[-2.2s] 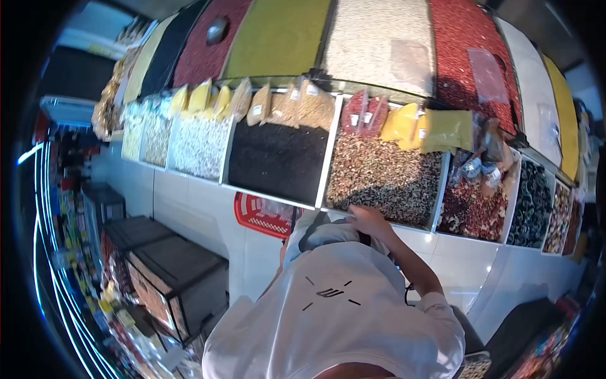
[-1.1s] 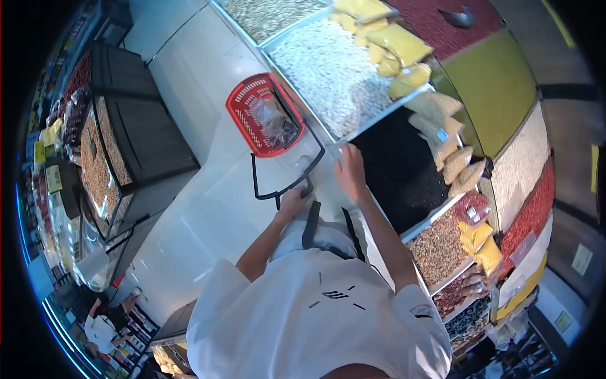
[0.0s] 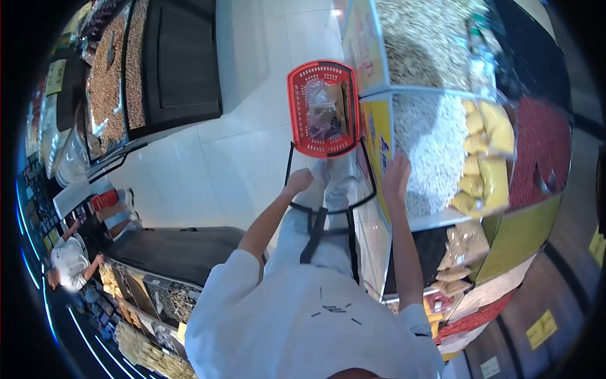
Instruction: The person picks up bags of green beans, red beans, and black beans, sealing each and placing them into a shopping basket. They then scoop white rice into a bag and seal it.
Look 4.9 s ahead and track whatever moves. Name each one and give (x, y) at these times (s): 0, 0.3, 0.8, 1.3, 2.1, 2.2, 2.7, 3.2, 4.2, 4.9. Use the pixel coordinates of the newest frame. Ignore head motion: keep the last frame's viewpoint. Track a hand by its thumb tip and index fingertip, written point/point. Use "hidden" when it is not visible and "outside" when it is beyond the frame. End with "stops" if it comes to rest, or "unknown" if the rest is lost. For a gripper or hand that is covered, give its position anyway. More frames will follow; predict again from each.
red wheeled shopping basket: (324, 109) (324, 109) (324, 109) (324, 109) (324, 109) (324, 109) (332, 134) (374, 185) stops
clear zip bag for green beans: hidden hidden (322, 120) (325, 140) (416, 303) (416, 291) (430, 314) (452, 315) (478, 313) (459, 289)
left hand: (314, 179)/(311, 179) (312, 139)/(310, 138) (318, 128)/(316, 127) (311, 150)/(311, 149) (425, 312)/(422, 312) (397, 266)/(389, 252) (326, 227)/(328, 220) (430, 322)/(452, 311) (449, 322)/(460, 320) (458, 290)/(462, 284)
right hand: (390, 163)/(394, 152) (391, 162)/(399, 156) (398, 172)/(413, 171) (392, 161)/(396, 150) (392, 299)/(404, 280) (396, 303)/(407, 289) (414, 323)/(424, 310) (428, 327)/(449, 313) (463, 316)/(469, 306) (454, 297)/(459, 292)

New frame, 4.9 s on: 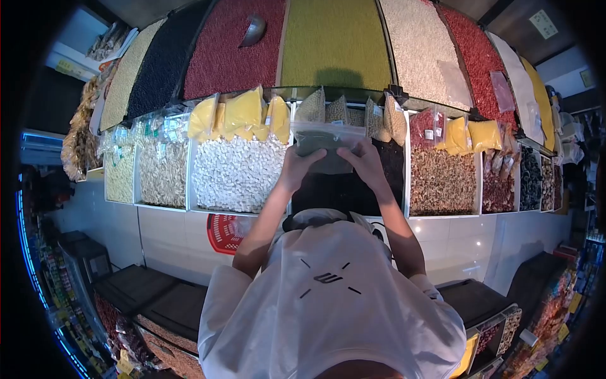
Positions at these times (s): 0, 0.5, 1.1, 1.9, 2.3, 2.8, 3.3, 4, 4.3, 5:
clear zip bag for green beans: (328, 147) (329, 171) (334, 165) (330, 145) (344, 116) (343, 69) (346, 60) (357, 52) stops
left hand: (323, 153)/(322, 144) (325, 163)/(325, 160) (326, 166)/(323, 164) (329, 172)/(330, 148) (344, 138)/(342, 119) (331, 73)/(331, 80) (333, 55)/(334, 56) (308, 80)/(307, 85) (266, 250)/(259, 241) (269, 253)/(268, 252)
right hand: (338, 154)/(342, 141) (342, 166)/(342, 162) (329, 167)/(323, 176) (341, 151)/(337, 166) (366, 121)/(374, 109) (369, 86)/(366, 86) (373, 63)/(371, 68) (389, 92)/(385, 98) (378, 182)/(373, 184) (321, 242)/(321, 234)

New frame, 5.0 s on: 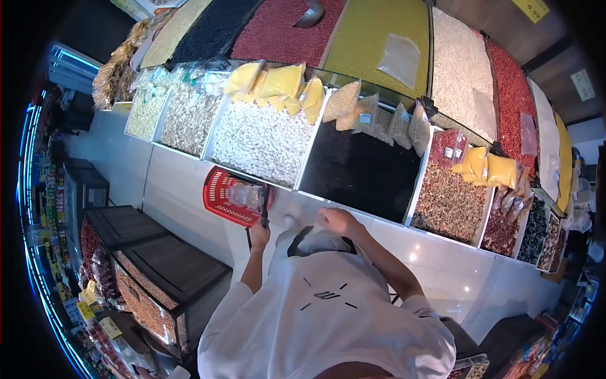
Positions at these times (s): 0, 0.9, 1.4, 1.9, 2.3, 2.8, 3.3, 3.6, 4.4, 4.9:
red wheeled shopping basket: (238, 196) (187, 188) (178, 180) (201, 182) (201, 182) (201, 182) (196, 182) (197, 181) (213, 187) (213, 187)
left hand: (266, 222)/(265, 221) (218, 210)/(216, 212) (202, 210)/(201, 207) (198, 224)/(198, 225) (188, 199)/(191, 201) (207, 208)/(210, 212) (207, 201)/(212, 206) (211, 205)/(214, 208) (208, 208)/(211, 211) (231, 201)/(231, 202)
right hand: (319, 221)/(321, 214) (246, 190)/(250, 187) (189, 163)/(185, 155) (188, 156)/(186, 151) (188, 157)/(183, 150) (185, 157)/(183, 149) (184, 155)/(182, 149) (186, 155)/(184, 149) (194, 157)/(194, 151) (203, 153)/(203, 142)

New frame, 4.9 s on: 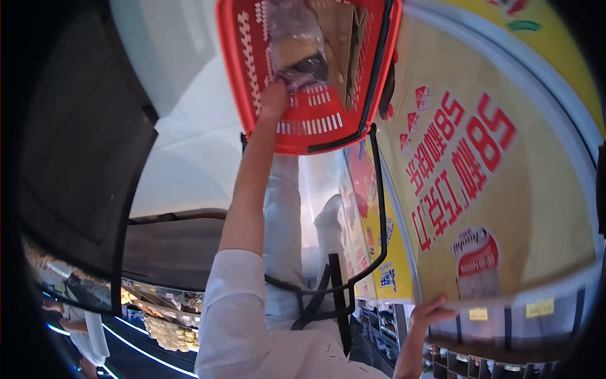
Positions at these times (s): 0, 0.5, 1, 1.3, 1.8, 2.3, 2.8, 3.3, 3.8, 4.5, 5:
red wheeled shopping basket: (308, 66) (308, 66) (308, 66) (308, 66) (360, 203) (431, 378) stops
clear zip bag for red beans: (292, 81) (302, 96) (397, 375) outside (417, 334) (439, 334) (456, 335) (464, 331) (447, 333) (445, 299) (434, 287)
left hand: (284, 91)/(281, 87) (288, 119)/(290, 116) outside outside (349, 322)/(347, 316) (409, 346)/(419, 337) (444, 362)/(454, 355) (455, 360)/(459, 354) (448, 367)/(463, 362) (453, 334)/(459, 329) (445, 319)/(447, 314)
right hand: (437, 297)/(454, 296) (433, 289)/(447, 283) (420, 369)/(455, 360) outside (405, 355)/(419, 347) (420, 362)/(439, 350) (441, 364)/(454, 354) (446, 360)/(455, 352) (442, 361)/(449, 353) (445, 322)/(447, 318) (438, 316)/(434, 311)

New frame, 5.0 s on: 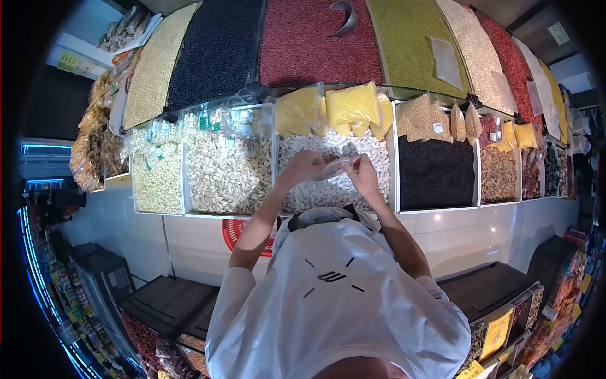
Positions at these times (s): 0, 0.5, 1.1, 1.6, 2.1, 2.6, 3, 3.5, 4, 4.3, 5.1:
red wheeled shopping basket: (246, 237) (246, 237) (246, 237) (246, 237) (246, 237) (246, 237) (246, 237) (242, 241) (201, 245) (212, 233) (212, 233)
clear zip bag for red beans: (334, 169) (324, 150) (332, 120) (342, 82) (342, 72) (350, 58) stops
left hand: (323, 167)/(321, 165) (304, 130)/(298, 131) (338, 141)/(335, 122) (330, 83)/(338, 89) (320, 62)/(327, 72) (309, 78)/(307, 87) (284, 270)/(272, 259) (276, 253)/(273, 250) (248, 258)/(247, 257) (229, 250)/(232, 252) (253, 219)/(255, 218)
right hand: (346, 163)/(351, 164) (339, 161)/(338, 174) (354, 113)/(348, 121) (362, 91)/(358, 95) (365, 65)/(360, 75) (383, 74)/(380, 82) (365, 202)/(364, 202) (297, 238)/(296, 229) (225, 235)/(217, 226) (196, 219)/(183, 210) (202, 209)/(194, 197)

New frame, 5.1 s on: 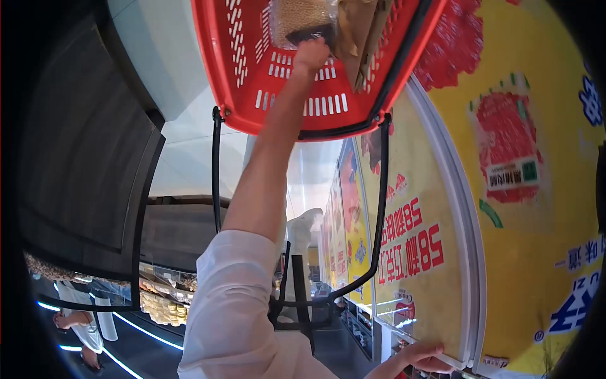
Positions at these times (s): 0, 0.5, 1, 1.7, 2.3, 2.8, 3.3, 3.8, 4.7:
red wheeled shopping basket: (312, 43) (312, 43) (312, 43) (360, 155) (374, 207) (496, 340) hidden hidden hidden
clear zip bag for black beans: (312, 36) (327, 235) outside (423, 376) (423, 369) (442, 371) outside outside outside
left hand: (321, 51)/(320, 50) (324, 260)/(326, 257) outside (332, 351)/(339, 349) (307, 361)/(303, 356) (352, 377)/(350, 376) outside outside outside
right hand: (441, 349)/(463, 353) (437, 344)/(462, 347) outside outside (411, 377)/(420, 371) outside/(440, 371) outside outside outside/(448, 376)

